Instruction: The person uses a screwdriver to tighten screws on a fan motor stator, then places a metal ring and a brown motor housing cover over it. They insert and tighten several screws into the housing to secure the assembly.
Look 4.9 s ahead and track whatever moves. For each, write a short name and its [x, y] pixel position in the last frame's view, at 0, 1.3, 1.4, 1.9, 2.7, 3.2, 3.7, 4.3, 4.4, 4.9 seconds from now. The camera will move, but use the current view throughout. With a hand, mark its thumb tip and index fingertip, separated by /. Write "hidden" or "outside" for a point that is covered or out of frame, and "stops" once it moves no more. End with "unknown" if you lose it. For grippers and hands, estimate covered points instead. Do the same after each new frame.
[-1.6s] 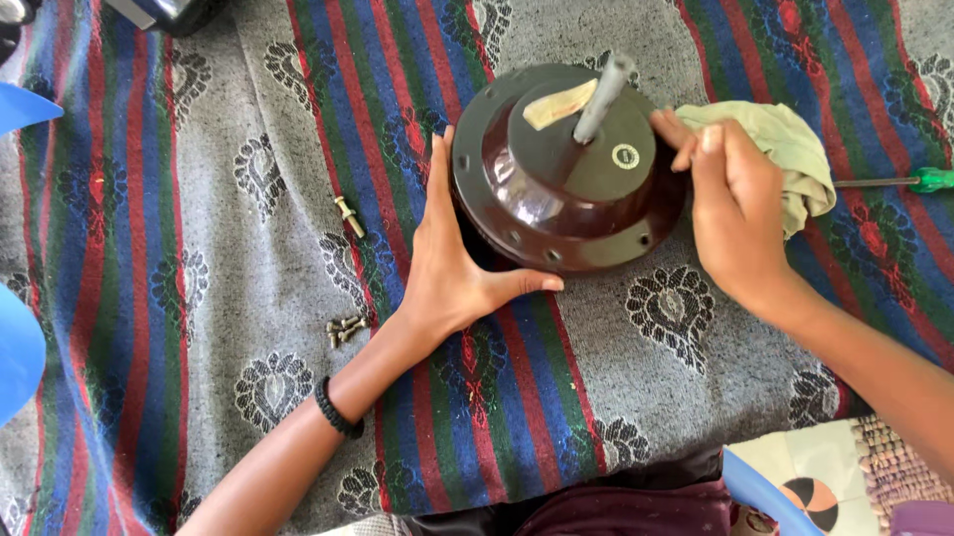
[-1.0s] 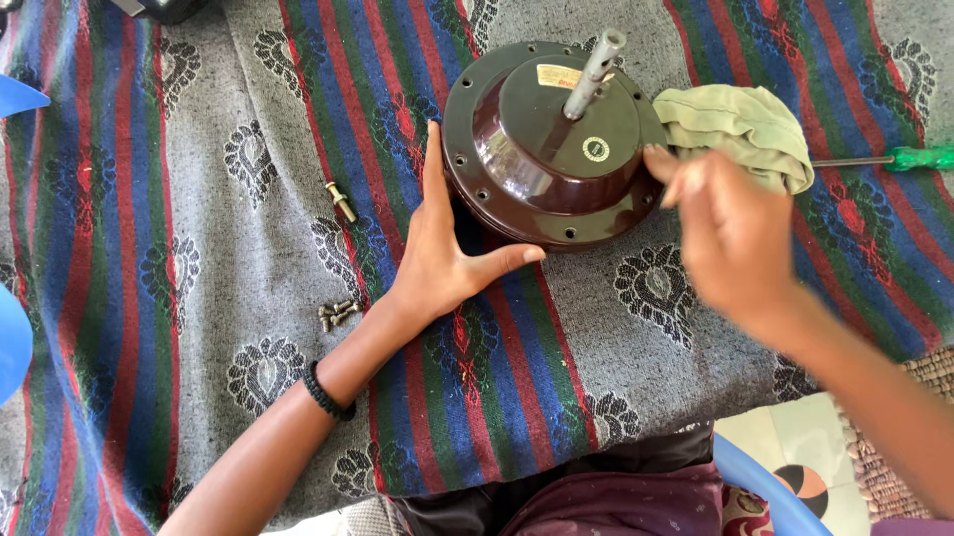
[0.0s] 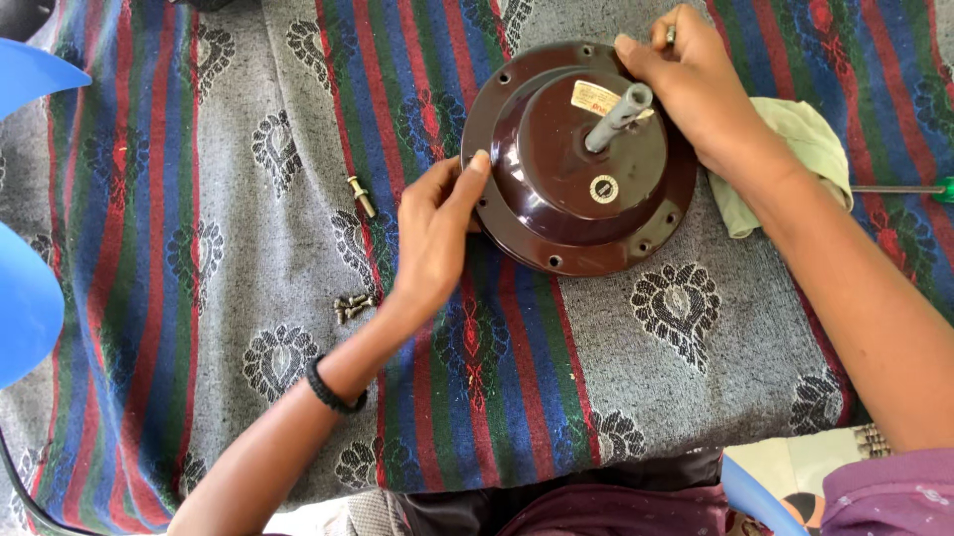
brown fan motor housing: [578, 158] [578, 159] [576, 160] [579, 166] [570, 130] [524, 100] [484, 90] [487, 108] [484, 102] [476, 110]
short metal screw: [671, 33] hidden hidden hidden hidden [678, 67] hidden hidden hidden hidden
left hand: [481, 164]/[489, 170] [580, 278]/[473, 121] [582, 278]/[474, 123] [579, 275]/[468, 122] [524, 231]/[472, 124] [463, 183]/[419, 72] [376, 81]/[384, 154] [372, 74]/[383, 141] [366, 80]/[381, 142] [344, 49]/[357, 61]
right hand: [623, 36]/[654, 51] [687, 132]/[706, 140] [684, 151]/[700, 160] [628, 261]/[668, 265] [648, 173]/[694, 178] [591, 144]/[668, 69] outside outside/[610, 23] outside/[608, 32] [612, 18]/[598, 67]

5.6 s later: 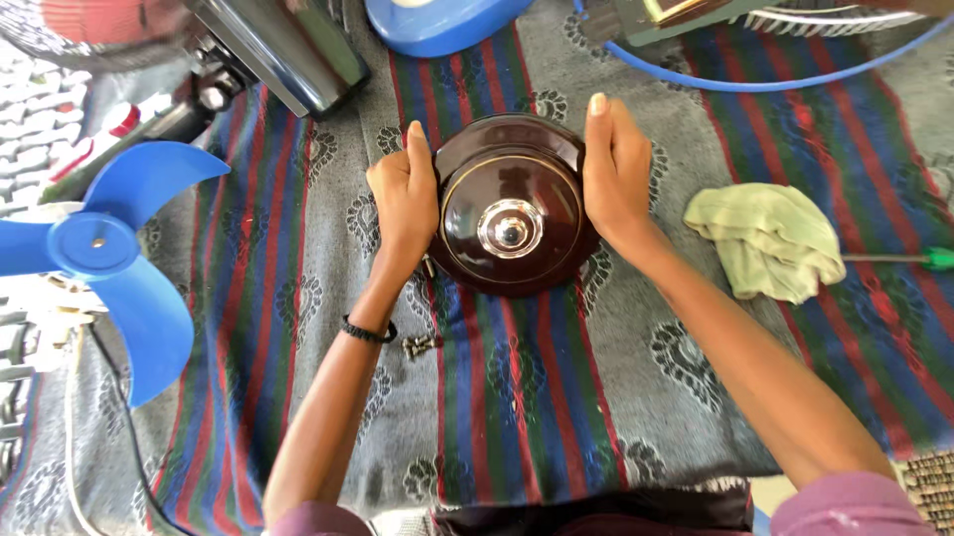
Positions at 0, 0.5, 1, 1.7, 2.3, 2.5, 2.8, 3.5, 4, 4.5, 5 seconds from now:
brown fan motor housing: [511, 204] [607, 224] [615, 263] [606, 243] [599, 242] [598, 239] [595, 235] [601, 230] [604, 234] stops
short metal screw: hidden hidden hidden hidden [648, 291] [643, 296] [645, 299] [659, 315] [669, 327] hidden hidden
left hand: [416, 124]/[414, 185] [587, 261]/[553, 251] [607, 344]/[609, 253] [630, 333]/[624, 267] [608, 320]/[617, 295] [609, 315]/[617, 295] [604, 318]/[620, 298] [607, 324]/[621, 312] [607, 326]/[621, 313] stops
right hand: [600, 106]/[601, 145] [746, 116]/[702, 159] [760, 169]/[719, 193] [775, 267]/[760, 277] [669, 304]/[653, 286] [674, 313]/[651, 295] [688, 312]/[650, 296] [666, 338]/[704, 332] [685, 332]/[672, 311] [664, 328]/[695, 333] [678, 333]/[665, 312]

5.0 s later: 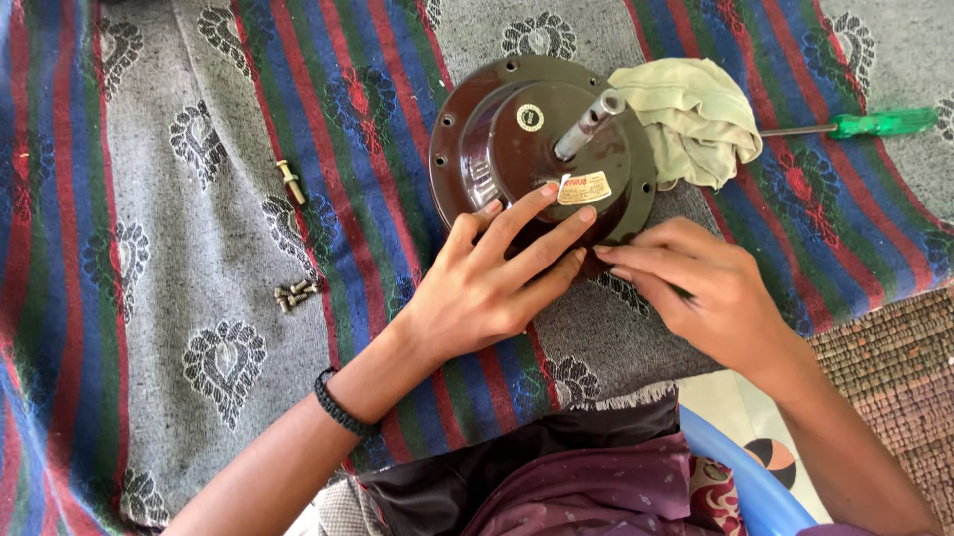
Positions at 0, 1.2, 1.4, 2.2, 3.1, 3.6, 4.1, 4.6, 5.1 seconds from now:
brown fan motor housing: [543, 164] [541, 165] [539, 164] [549, 158] [536, 163] [519, 179] stops
short metal screw: hidden hidden hidden hidden hidden hidden hidden [300, 274] [410, 323]
left hand: [552, 277]/[571, 250] [552, 275]/[569, 251] [547, 269]/[590, 239] [551, 264]/[596, 231] [548, 265]/[589, 233] [504, 287]/[530, 255] [302, 286]/[306, 266] [285, 288]/[295, 267] [368, 341]/[362, 266]
right hand: [625, 271]/[612, 249] [608, 272]/[623, 259] [593, 251]/[625, 257] [616, 258]/[622, 248] [604, 267]/[607, 252] [611, 255]/[612, 237] [636, 247]/[631, 239] [656, 240]/[651, 241] [605, 311]/[612, 302]

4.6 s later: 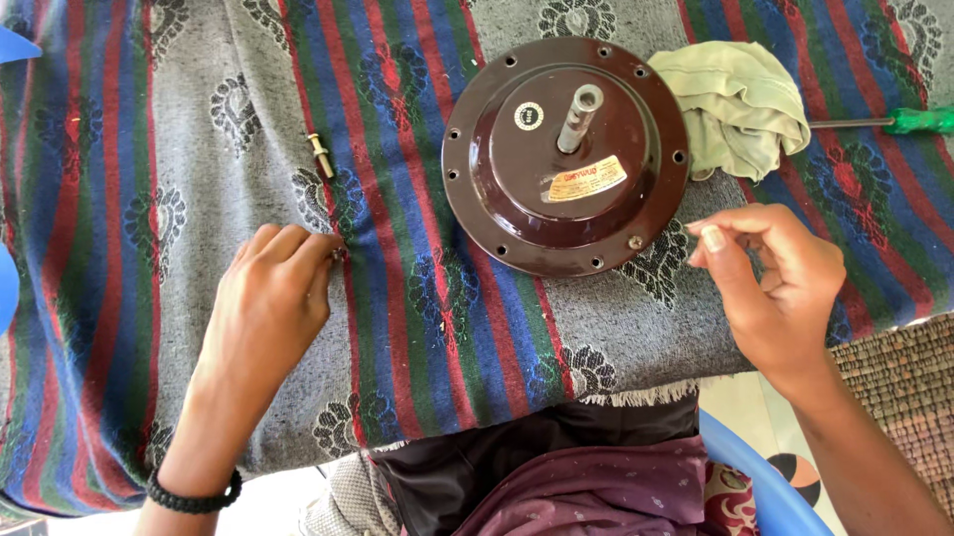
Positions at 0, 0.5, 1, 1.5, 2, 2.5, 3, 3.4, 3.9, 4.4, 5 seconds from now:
short metal screw: [340, 252] [445, 305] [585, 376] [601, 325] [614, 280] hidden hidden hidden hidden hidden hidden
left hand: [325, 264]/[336, 244] [403, 320]/[401, 245] [550, 388]/[586, 290] [515, 291]/[469, 151] [525, 294]/[446, 144] [525, 293]/[444, 141] [525, 291]/[444, 142] [525, 292]/[448, 144] [524, 291]/[444, 144] [526, 291]/[446, 142] [528, 284]/[445, 139]
right hand: [708, 233]/[702, 234] [651, 304]/[659, 294] [617, 383]/[602, 357] [651, 300]/[619, 270] [638, 306]/[622, 270] [592, 279]/[647, 273] [639, 284]/[611, 268] [615, 273]/[635, 274] [592, 279]/[661, 269] [610, 283]/[649, 267] [661, 265]/[636, 246]

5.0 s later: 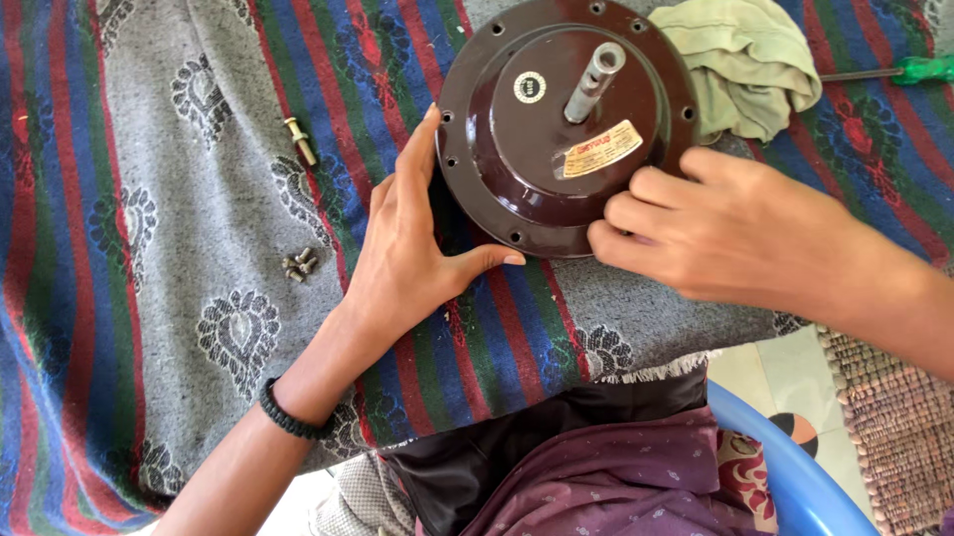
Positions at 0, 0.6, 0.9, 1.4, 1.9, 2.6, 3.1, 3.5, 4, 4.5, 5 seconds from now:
short metal screw: hidden hidden [615, 245] [616, 242] [617, 240] [619, 244] [619, 247] [641, 212] [669, 166] stops
left hand: [520, 265]/[426, 112] [519, 268]/[428, 115] [519, 270]/[429, 115] [520, 267]/[433, 117] [523, 269]/[432, 119] [527, 276]/[435, 127] [527, 274]/[435, 127] [525, 246]/[442, 139] [320, 286]/[301, 257] [287, 280]/[280, 263] [451, 346]/[454, 317]
right hand: [655, 238]/[630, 220] [655, 259]/[623, 242] [611, 254]/[623, 228] [588, 237]/[649, 250] [614, 251]/[628, 239] [654, 263]/[621, 243] [633, 257]/[642, 242] [646, 231]/[648, 227] [676, 201]/[687, 170] [684, 185]/[682, 166] [577, 338]/[580, 315]

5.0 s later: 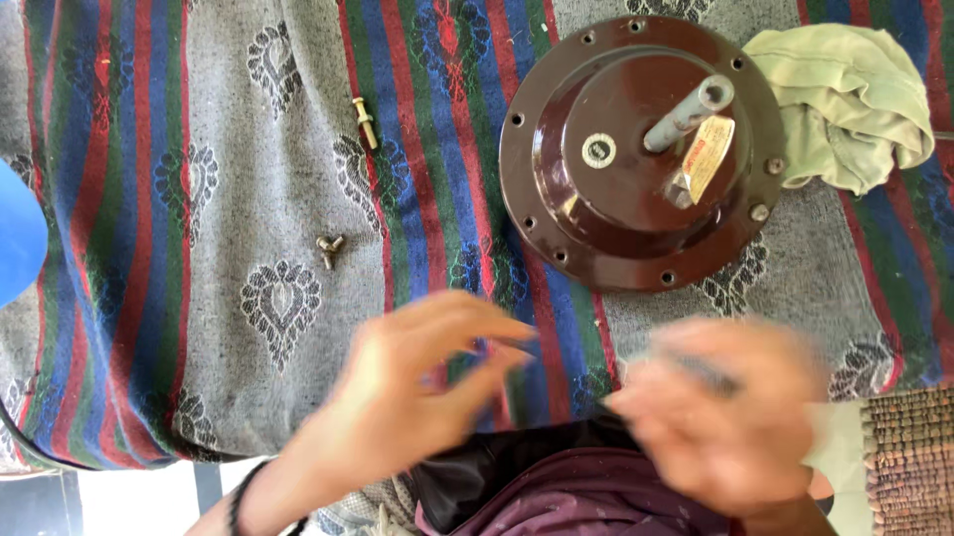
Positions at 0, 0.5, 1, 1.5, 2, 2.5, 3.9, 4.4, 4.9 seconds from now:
brown fan motor housing: [641, 153] [641, 153] [666, 159] [665, 163] [668, 163] [666, 165] [600, 160] stops
clear plastic bag with red item: hidden hidden hidden hidden hidden hidden outside outside [351, 480]
left hand: [505, 365]/[512, 336] [553, 260]/[554, 213] [550, 171]/[533, 138] [558, 213]/[525, 155] [562, 212]/[527, 165] [560, 211]/[525, 168] [464, 279]/[439, 230] outside [373, 480]/[340, 477]
right hand: [635, 379]/[644, 359] [674, 283]/[676, 262] [620, 283]/[615, 268] [671, 302]/[674, 286] [662, 299]/[670, 288] [660, 302]/[664, 292] [628, 316]/[636, 318] unknown

